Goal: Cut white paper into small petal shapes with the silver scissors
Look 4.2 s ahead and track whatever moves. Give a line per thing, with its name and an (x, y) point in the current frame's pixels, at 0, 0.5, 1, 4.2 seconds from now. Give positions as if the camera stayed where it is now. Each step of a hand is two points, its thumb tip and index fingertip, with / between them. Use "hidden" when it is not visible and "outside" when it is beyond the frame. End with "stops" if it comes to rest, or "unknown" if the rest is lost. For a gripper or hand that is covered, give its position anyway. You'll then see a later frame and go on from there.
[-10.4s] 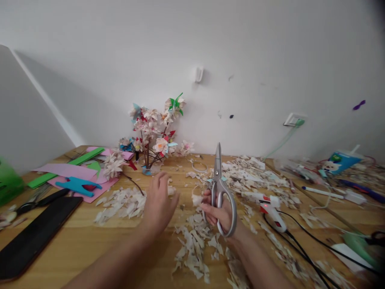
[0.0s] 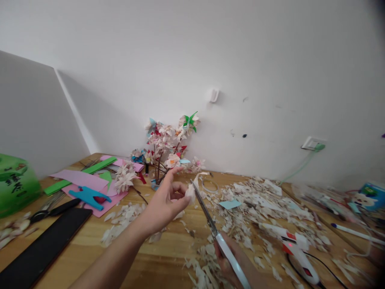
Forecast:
silver scissors: hidden hidden (235, 229) (217, 236)
white paper piece: (191, 193) (197, 201) (212, 247) (193, 186)
left hand: (192, 196)/(186, 169) (200, 205)/(196, 178) (210, 246)/(216, 217) (190, 188)/(184, 180)

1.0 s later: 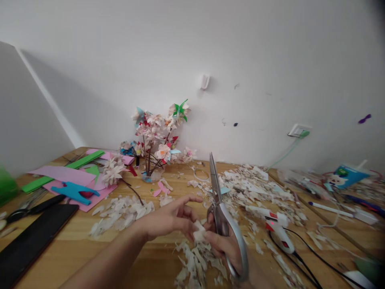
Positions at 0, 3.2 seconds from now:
silver scissors: (221, 214) (204, 221)
white paper piece: (199, 232) (180, 176)
left hand: (197, 232)/(204, 203) (177, 178)/(171, 170)
right hand: (205, 230)/(208, 221) (210, 239)/(200, 244)

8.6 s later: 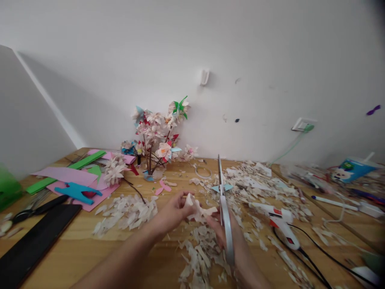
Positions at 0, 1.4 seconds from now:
silver scissors: (224, 206) (233, 201)
white paper piece: (197, 209) (205, 204)
left hand: (198, 207)/(195, 196) (193, 196)/(198, 203)
right hand: (204, 215)/(213, 212) (214, 208)/(225, 207)

